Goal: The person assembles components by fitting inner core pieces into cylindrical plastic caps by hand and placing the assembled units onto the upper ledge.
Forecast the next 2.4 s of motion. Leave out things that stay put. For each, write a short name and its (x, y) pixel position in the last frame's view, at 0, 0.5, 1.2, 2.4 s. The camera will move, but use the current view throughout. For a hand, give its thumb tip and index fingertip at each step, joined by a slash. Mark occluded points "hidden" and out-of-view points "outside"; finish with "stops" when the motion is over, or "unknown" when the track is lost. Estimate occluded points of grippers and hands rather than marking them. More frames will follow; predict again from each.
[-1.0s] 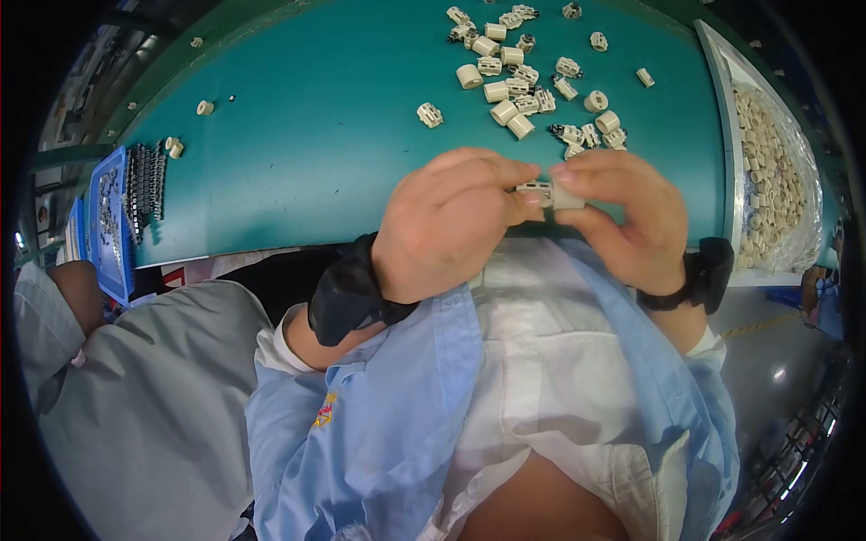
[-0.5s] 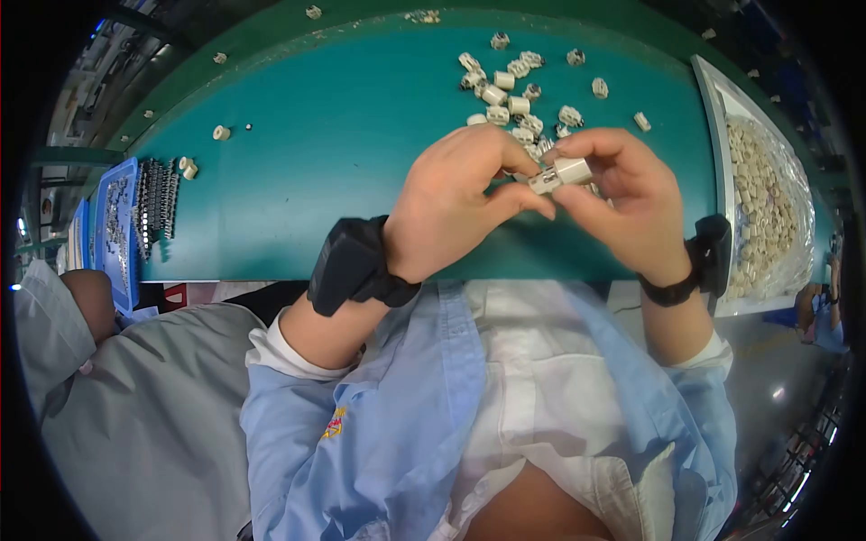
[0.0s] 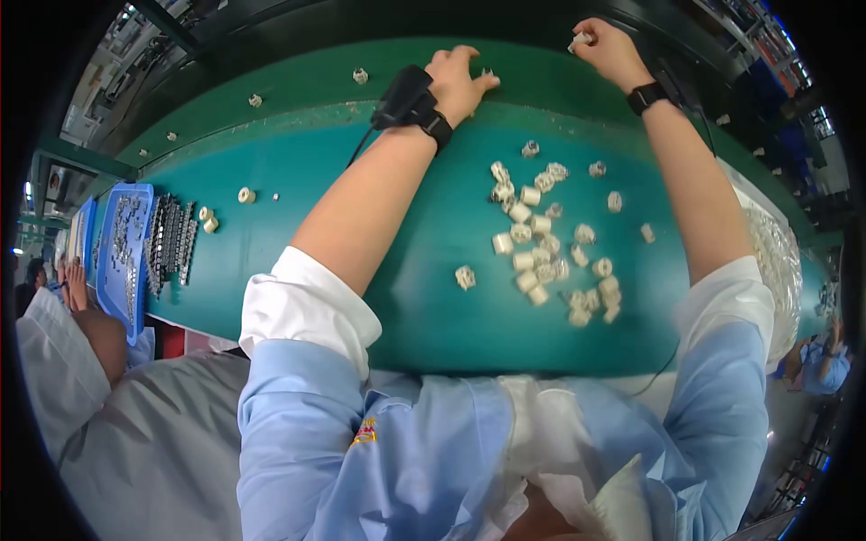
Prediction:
white inner core piece with metal contacts: (487, 76) (490, 80) (525, 310) (540, 370)
left hand: (489, 78)/(471, 56) (499, 87)/(483, 80) (524, 322)/(532, 295) (520, 375)/(530, 371)
right hand: (576, 44)/(578, 29) (595, 31)/(603, 9) (733, 324)/(736, 315) (588, 386)/(577, 367)

